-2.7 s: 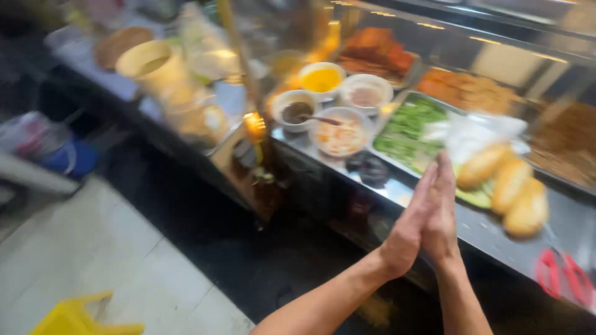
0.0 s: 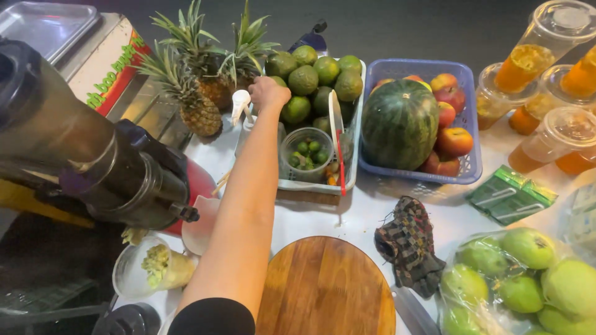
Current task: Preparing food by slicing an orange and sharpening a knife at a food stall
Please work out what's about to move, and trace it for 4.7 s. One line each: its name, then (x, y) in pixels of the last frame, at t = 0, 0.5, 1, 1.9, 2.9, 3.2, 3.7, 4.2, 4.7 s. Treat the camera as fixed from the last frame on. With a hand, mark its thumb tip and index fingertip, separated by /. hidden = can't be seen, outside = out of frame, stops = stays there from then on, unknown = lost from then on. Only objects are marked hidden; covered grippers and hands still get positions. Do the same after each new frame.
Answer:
green-skinned orange: (277, 86) (275, 79) (330, 266) (313, 293) (317, 300) (321, 303) stops
large knife with wooden handle: (416, 315) (416, 315) (416, 315) (325, 290) (359, 302) (347, 300) (339, 305) (335, 296) outside
left hand: (285, 94)/(259, 84) (291, 90)/(260, 73) (336, 288)/(323, 242) (314, 314)/(305, 274) (321, 321)/(315, 283) (323, 328)/(317, 288) (317, 321)/(312, 293) stops

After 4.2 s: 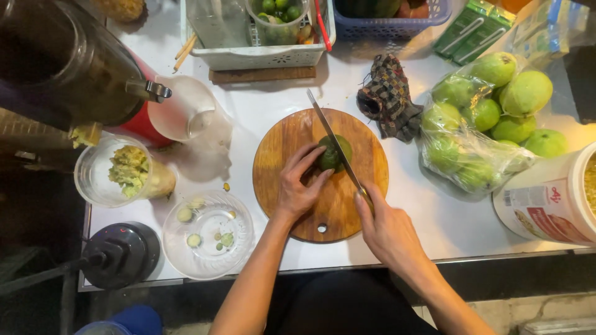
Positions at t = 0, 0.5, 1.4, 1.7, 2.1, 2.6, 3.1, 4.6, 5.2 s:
green-skinned orange: (333, 153) (335, 153) (319, 166) (319, 166) (316, 165) (303, 173) (315, 171) (309, 177) (310, 175)
large knife with wooden handle: (340, 152) (353, 184) (329, 175) (328, 179) (317, 171) (334, 183) (327, 180) (318, 179) (320, 175)
left hand: (332, 169)/(324, 147) (330, 169)/(323, 147) (325, 185)/(307, 153) (322, 187)/(306, 151) (319, 188)/(304, 152) (308, 193)/(291, 161) (319, 189)/(306, 157) (314, 192)/(303, 169) (314, 192)/(302, 166)
right hand: (361, 205)/(360, 190) (367, 226)/(365, 212) (351, 226)/(351, 205) (352, 226)/(351, 204) (344, 215)/(341, 198) (353, 221)/(352, 202) (350, 226)/(350, 208) (340, 229)/(340, 209) (340, 228)/(340, 209)

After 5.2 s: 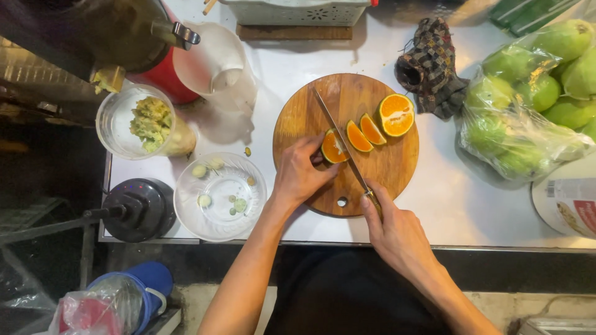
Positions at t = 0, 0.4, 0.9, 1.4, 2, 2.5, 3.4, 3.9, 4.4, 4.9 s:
green-skinned orange: (335, 146) (334, 145) (333, 149) (319, 138) (360, 136) (347, 139) (219, 198) stops
large knife with wooden handle: (345, 147) (341, 143) (355, 181) (361, 179) (394, 200) (357, 200) (292, 195) (437, 142) (386, 159) (367, 154)
orange half: (396, 115) (396, 115) (396, 115) (396, 115) (396, 115) (396, 115) (396, 115) (397, 119) (358, 143) (363, 145)
left hand: (339, 164)/(329, 135) (340, 165)/(324, 133) (338, 167)/(327, 134) (324, 160)/(304, 125) (383, 169)/(372, 105) (363, 151)/(354, 122) (227, 199)/(199, 180) (374, 150)/(396, 96) (361, 159)/(344, 120) (361, 166)/(348, 126)
right hand: (365, 203)/(366, 183) (361, 201)/(357, 188) (370, 224)/(369, 208) (383, 228)/(377, 210) (407, 243)/(395, 267) (371, 229)/(356, 242) (332, 231)/(327, 244) (440, 202)/(423, 203) (403, 203)/(396, 187) (387, 202)/(382, 184)

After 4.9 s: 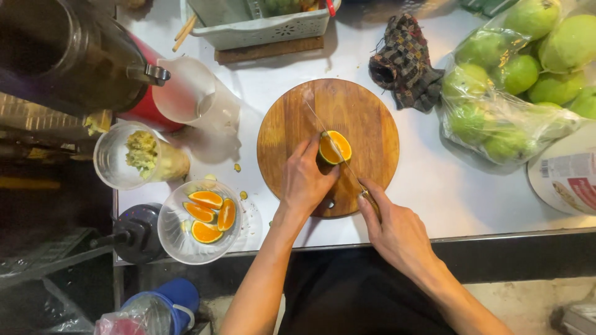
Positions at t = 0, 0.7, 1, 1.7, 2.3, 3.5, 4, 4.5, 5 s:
large knife with wooden handle: (340, 156) (351, 174) (335, 149) (338, 152) (348, 169) (329, 155) (327, 151) (340, 180) (339, 179)
orange half: (334, 148) (332, 147) (324, 149) (330, 148) (330, 146) (320, 153) (321, 152) (321, 155) (310, 150)
left hand: (339, 168)/(321, 131) (334, 169)/(318, 134) (329, 170)/(310, 138) (338, 166)/(320, 134) (334, 165)/(319, 135) (330, 168)/(320, 145) (329, 171)/(314, 148) (325, 172)/(313, 145) (316, 166)/(304, 140)
right hand: (362, 200)/(360, 183) (372, 219)/(370, 204) (353, 188)/(353, 176) (362, 199)/(360, 184) (364, 211)/(366, 194) (349, 208)/(352, 190) (347, 204)/(346, 189) (354, 223)/(355, 207) (363, 226)/(359, 211)

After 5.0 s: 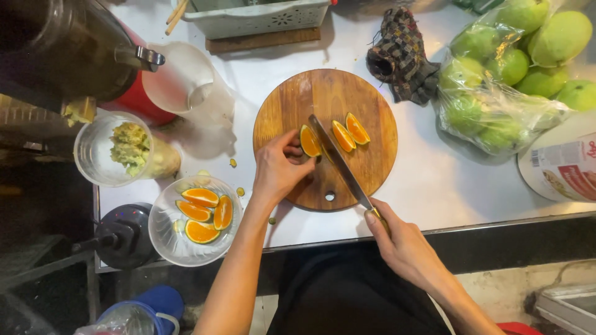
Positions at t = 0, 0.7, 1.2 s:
large knife with wooden handle: (343, 169) (374, 172) (362, 168)
orange half: (311, 141) (339, 125) (342, 116)
left hand: (318, 157)/(304, 131) (372, 157)/(343, 99) (371, 131)/(341, 92)
right hand: (370, 216)/(363, 202) (394, 212)/(376, 212) (379, 204)/(366, 216)

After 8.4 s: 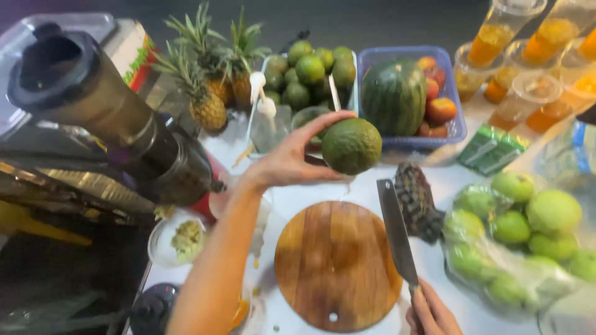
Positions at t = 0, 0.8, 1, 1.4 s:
large knife with wooden handle: (398, 237) (350, 265) (354, 259) (331, 251)
green-skinned orange: (351, 146) (325, 256) (329, 253) (329, 252)
left hand: (345, 179)/(355, 117) (327, 278)/(311, 238) (331, 271)/(315, 237) (327, 267)/(314, 236)
right hand: (417, 292)/(406, 276) (366, 317)/(364, 301) (364, 312)/(365, 296) (347, 307)/(347, 290)

